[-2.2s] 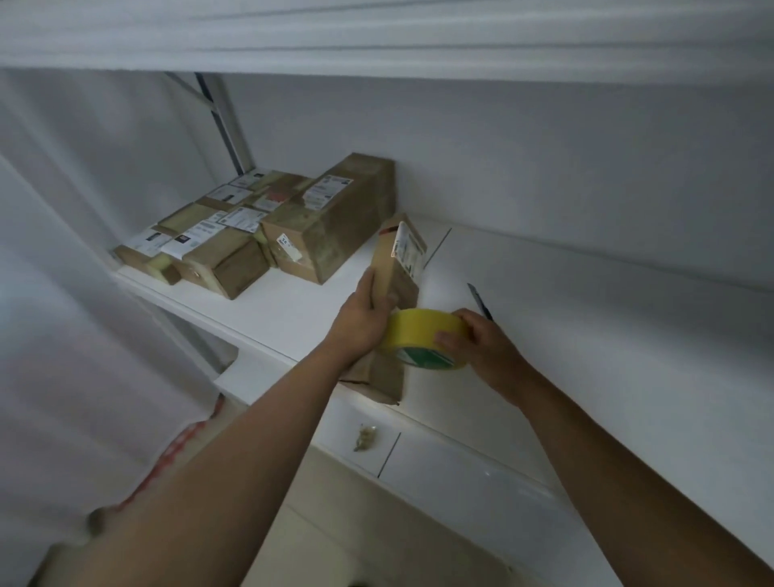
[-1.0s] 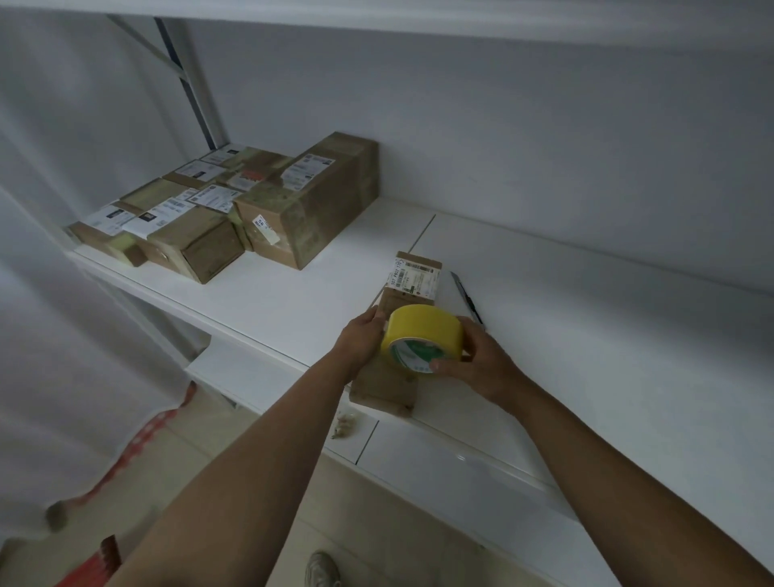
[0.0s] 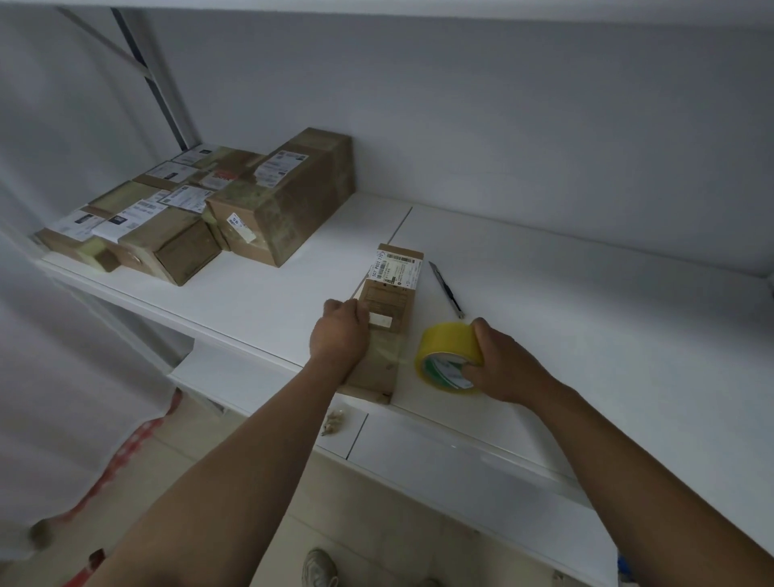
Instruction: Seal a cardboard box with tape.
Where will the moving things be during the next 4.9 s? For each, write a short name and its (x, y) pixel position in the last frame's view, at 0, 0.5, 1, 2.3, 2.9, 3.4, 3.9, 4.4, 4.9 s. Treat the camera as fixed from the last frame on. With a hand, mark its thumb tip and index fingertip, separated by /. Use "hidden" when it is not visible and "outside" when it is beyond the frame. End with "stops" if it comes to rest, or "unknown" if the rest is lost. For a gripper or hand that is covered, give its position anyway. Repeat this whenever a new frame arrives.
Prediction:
long slim cardboard box: (382, 322) (385, 316) (384, 316) (376, 317) (372, 316) (359, 315) (376, 317) (392, 323) (393, 321)
yellow tape roll: (450, 357) (442, 358) (441, 358) (406, 313) (425, 339) (406, 343) (410, 326) (407, 329) (431, 330)
left hand: (361, 301)/(357, 304) (409, 314)/(390, 286) (410, 324)/(391, 290) (391, 309)/(378, 299) (385, 290)/(373, 277) (362, 292)/(348, 272) (355, 294)/(362, 284) (381, 312)/(376, 304) (376, 297)/(377, 301)
right hand: (457, 366)/(471, 344) (440, 367)/(457, 339) (441, 368)/(458, 339) (425, 322)/(437, 303) (443, 344)/(450, 322) (419, 357)/(435, 336) (422, 337)/(440, 325) (414, 341)/(438, 319) (421, 344)/(446, 320)

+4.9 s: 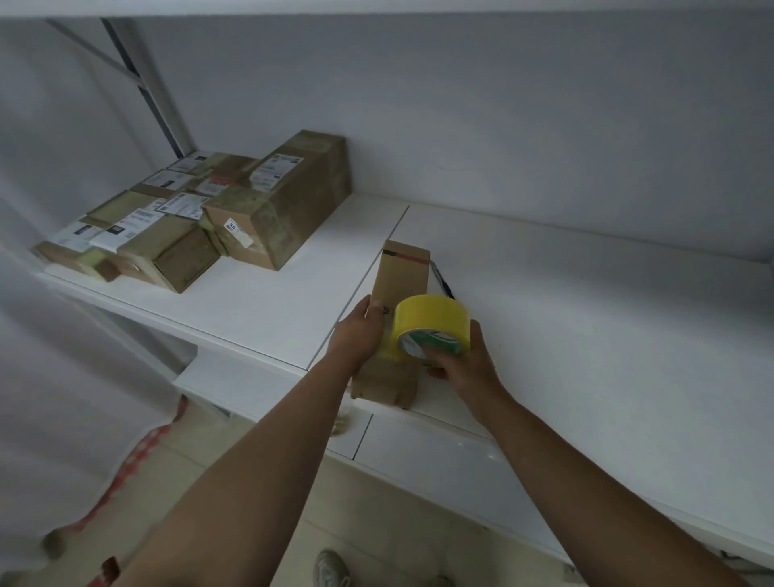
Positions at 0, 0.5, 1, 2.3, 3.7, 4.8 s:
yellow tape roll: (431, 328) (450, 344) (447, 346) (476, 357) (468, 367) (468, 367)
thin utility knife: (443, 282) (443, 282) (443, 282) (443, 282) hidden (424, 253)
left hand: (375, 297)/(376, 301) (369, 301)/(367, 312) (371, 301)/(358, 315) (447, 325)/(400, 289) (447, 329)/(402, 287) (428, 322)/(403, 288)
right hand: (421, 343)/(445, 317) (463, 359)/(475, 343) (450, 354)/(470, 341) (490, 370)/(490, 329) (421, 277)/(429, 260) (419, 258)/(415, 249)

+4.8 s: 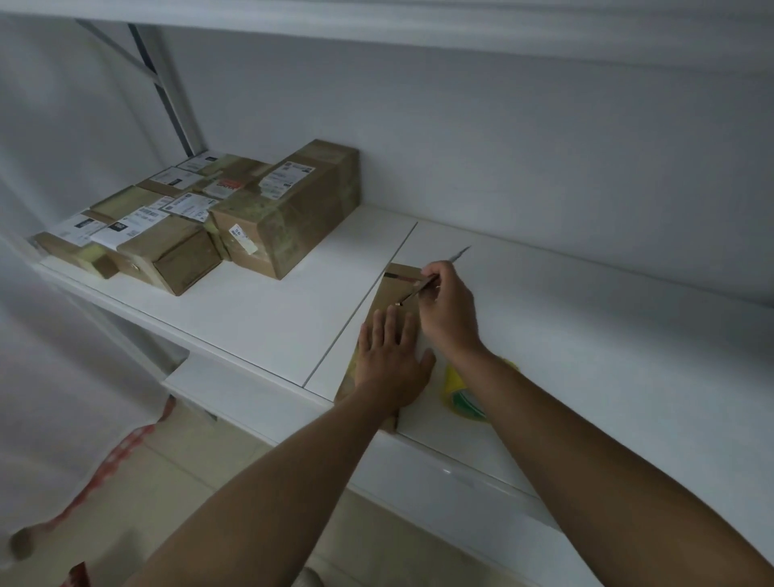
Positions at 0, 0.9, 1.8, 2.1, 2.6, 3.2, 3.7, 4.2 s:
thin utility knife: (432, 277) (432, 315) (436, 298) (442, 298) (469, 298) (464, 316) stops
left hand: (429, 346)/(407, 308) (395, 331)/(387, 308) (397, 331)/(388, 308) (399, 331)/(388, 308) (398, 331)/(389, 309) (398, 333)/(388, 312) (413, 369)/(391, 320) (457, 347)/(435, 322)
right hand: (425, 281)/(423, 271) (430, 309)/(429, 330) (426, 311)/(429, 331) (446, 295)/(440, 291) (427, 316)/(438, 310) (460, 365)/(461, 373) (461, 359)/(450, 352) (468, 356)/(452, 350)

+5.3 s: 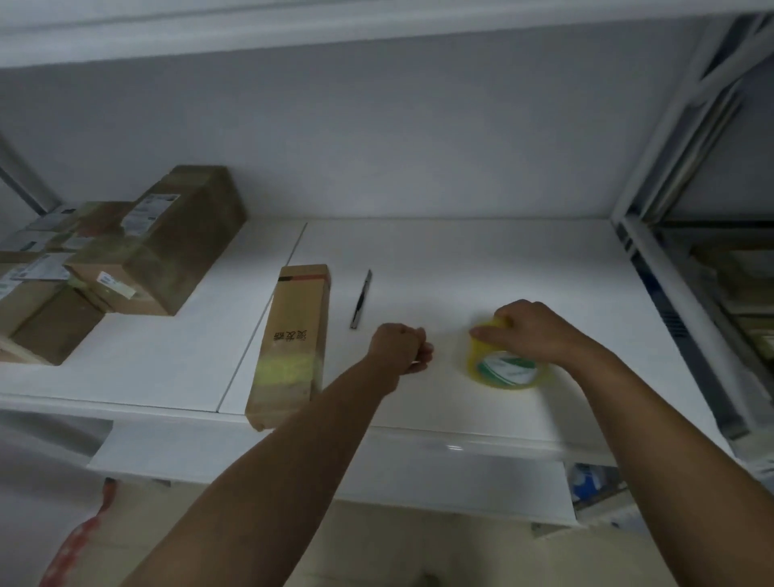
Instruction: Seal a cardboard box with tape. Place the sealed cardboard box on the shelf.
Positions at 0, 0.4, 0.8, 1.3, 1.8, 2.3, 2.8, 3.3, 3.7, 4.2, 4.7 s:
long slim cardboard box: (291, 344) (291, 344) (291, 344) (291, 344) (293, 340) (290, 308) (254, 298) (184, 279) (165, 340) (166, 330) (187, 339)
yellow tape roll: (505, 357) (560, 360) (549, 361) (547, 361) (542, 355) stops
left hand: (422, 330)/(425, 340) (472, 336)/(472, 348) (473, 345)/(463, 341) (465, 340)/(440, 328) (290, 336)/(253, 328) (283, 328)/(283, 338) (233, 319)/(242, 329) (128, 356)/(100, 326) (113, 395)/(94, 359) (112, 382)/(90, 343) (112, 379)/(101, 342)
right hand: (471, 330)/(511, 343) (518, 342)/(553, 344) (507, 343)/(535, 340) (505, 341)/(529, 340) (359, 329)/(381, 335) (298, 325)/(312, 313) (268, 317)/(267, 321) (221, 283)/(198, 296) (203, 296)/(195, 306) (206, 283)/(169, 294) (215, 313)/(238, 310)

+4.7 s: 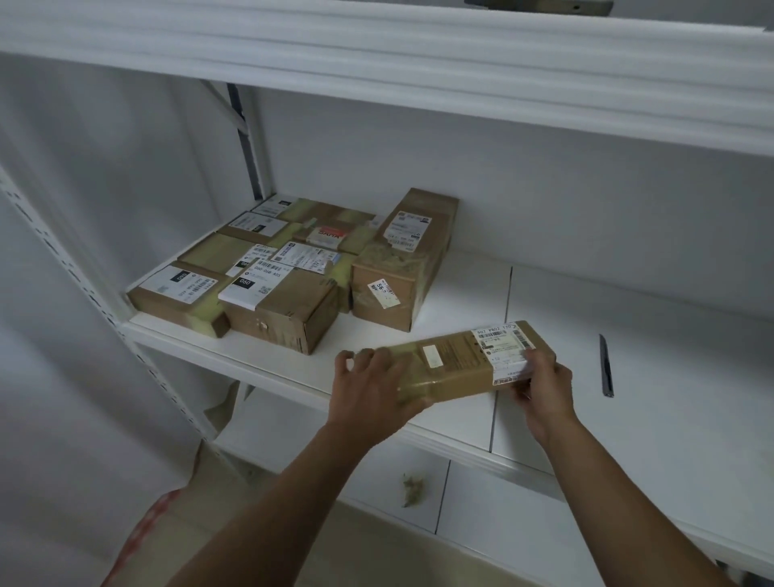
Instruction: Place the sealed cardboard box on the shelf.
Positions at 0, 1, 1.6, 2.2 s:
long slim cardboard box: (452, 366) (489, 345) (528, 277) (449, 306)
left hand: (426, 396)/(406, 354) (427, 301)/(427, 307) (415, 310)/(425, 315) (389, 361)/(372, 343)
right hand: (523, 355)/(521, 352) (590, 355)/(571, 348) (549, 330)/(529, 327) (433, 358)/(449, 337)

